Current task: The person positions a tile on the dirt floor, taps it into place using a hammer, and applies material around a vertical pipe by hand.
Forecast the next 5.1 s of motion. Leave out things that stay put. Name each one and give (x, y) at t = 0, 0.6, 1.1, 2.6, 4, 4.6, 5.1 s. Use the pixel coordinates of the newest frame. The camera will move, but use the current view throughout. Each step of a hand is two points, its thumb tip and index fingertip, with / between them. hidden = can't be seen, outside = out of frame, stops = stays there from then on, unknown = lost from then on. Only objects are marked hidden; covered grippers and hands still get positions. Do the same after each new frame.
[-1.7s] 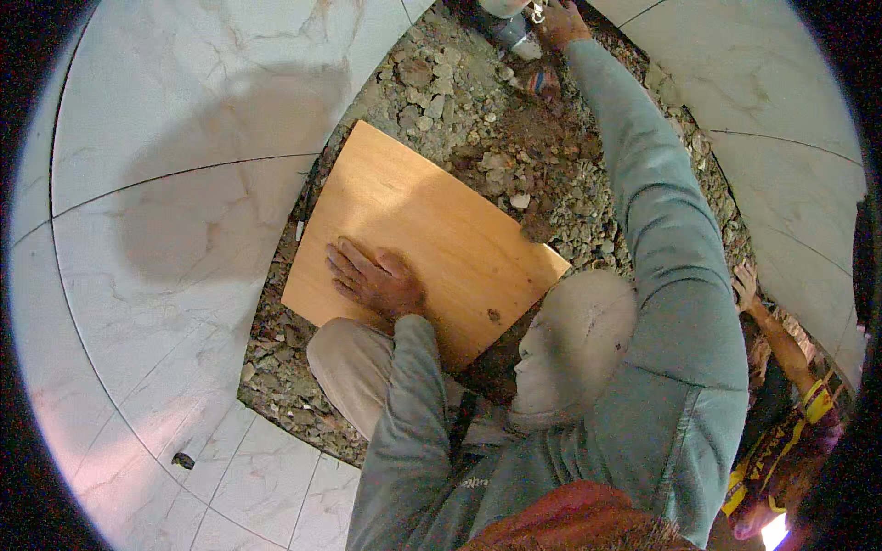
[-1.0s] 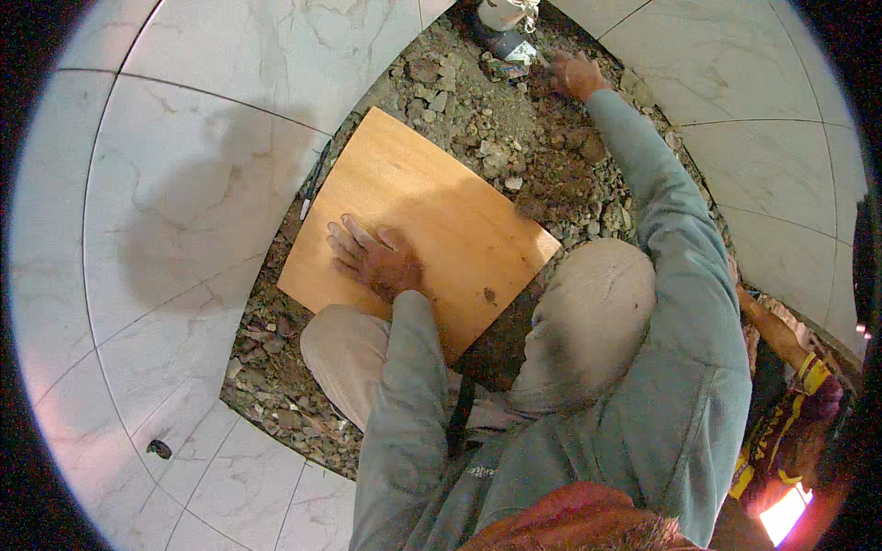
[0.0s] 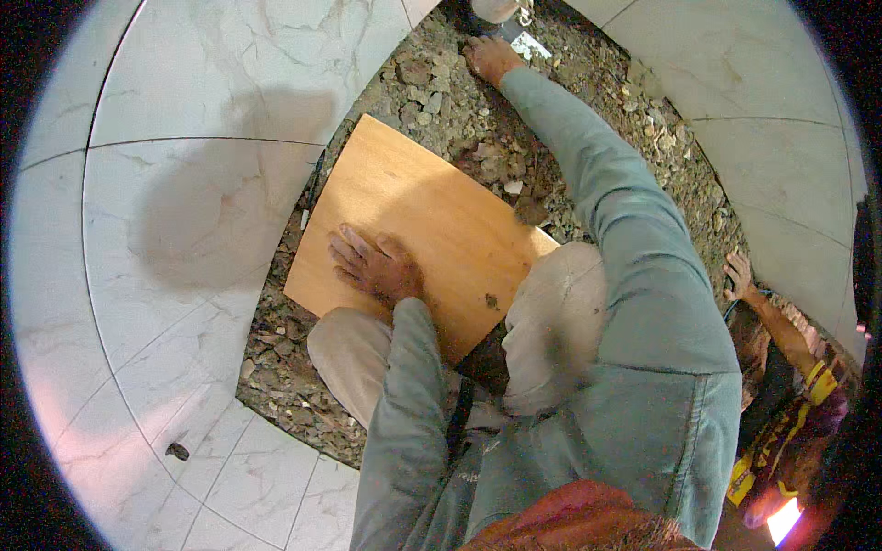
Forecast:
right hand: (477, 57)/(465, 48) (547, 85)/(546, 76) (520, 59)/(501, 52) outside outside outside (539, 74)/(539, 49)

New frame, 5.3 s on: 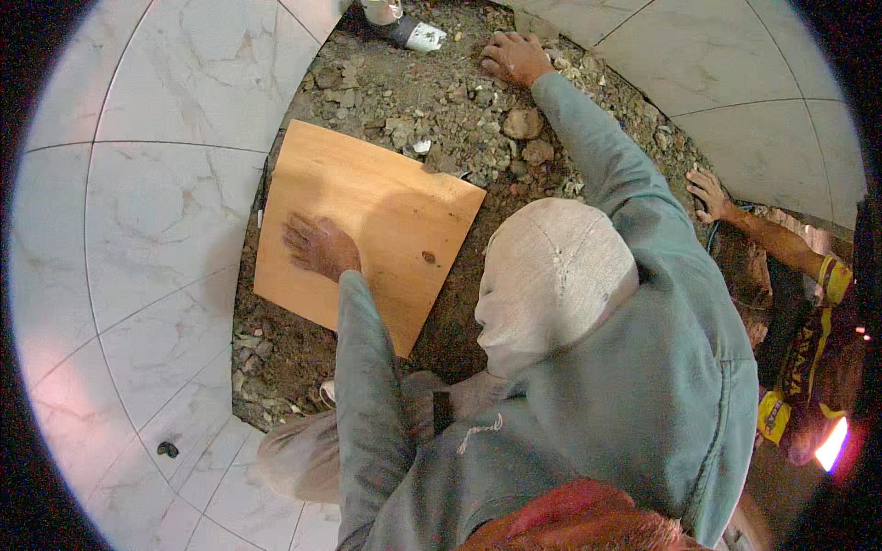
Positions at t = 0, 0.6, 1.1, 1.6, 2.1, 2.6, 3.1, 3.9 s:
square wooden board: (367, 231) (367, 231) (367, 231) (367, 231) (367, 248) (242, 371) (233, 442) (230, 399)
left hand: (322, 219)/(291, 217) (176, 287)/(195, 289) (307, 351)/(316, 328) (338, 331)/(342, 316) (323, 333)/(328, 316) (252, 461)/(246, 432) (217, 504)/(214, 491) (193, 431)/(184, 432)
right hand: (486, 66)/(486, 52) (575, 102)/(575, 89) (528, 149)/(522, 132) (432, 131)/(428, 108) (430, 129)/(446, 109) (418, 158)/(422, 136) (414, 178)/(409, 156) (418, 182)/(409, 160)

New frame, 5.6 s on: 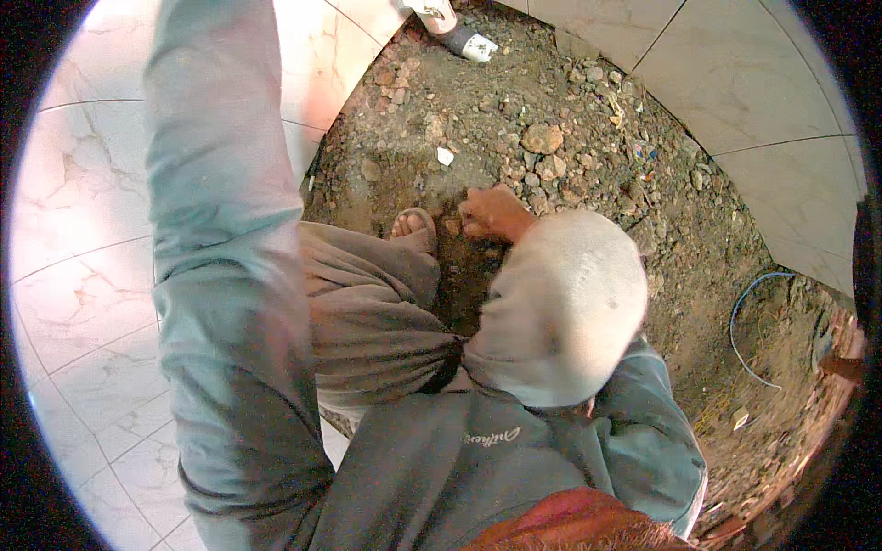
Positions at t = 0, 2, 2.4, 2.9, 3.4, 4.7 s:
right hand: (469, 233)/(472, 219) (686, 24)/outside (687, 206)/(687, 206) (683, 182)/(681, 174) (674, 226)/(681, 224) (674, 255)/(678, 243)

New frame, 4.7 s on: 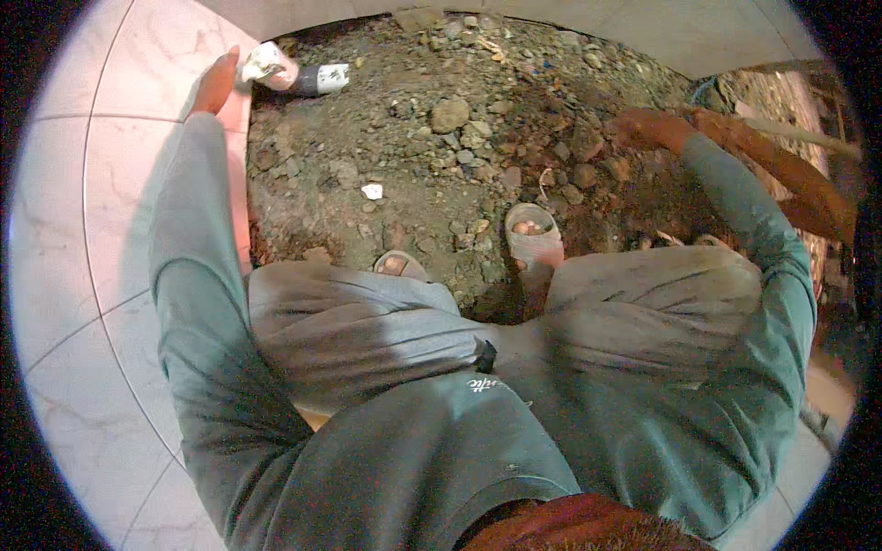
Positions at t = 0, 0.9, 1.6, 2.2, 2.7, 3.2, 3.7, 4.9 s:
left hand: (232, 59)/(231, 58) (235, 88)/(239, 89) (236, 86)/(238, 91) (240, 93)/(234, 95) (245, 87)/(240, 104) (235, 84)/(239, 95) (241, 84)/(242, 91) (238, 92)/(243, 100)
right hand: (618, 136)/(613, 123) (619, 154)/(619, 151) (620, 147)/(624, 148) (614, 141)/(611, 142) (611, 144)/(617, 145) (620, 147)/(618, 144) (619, 146)/(616, 145) (619, 155)/(610, 148)

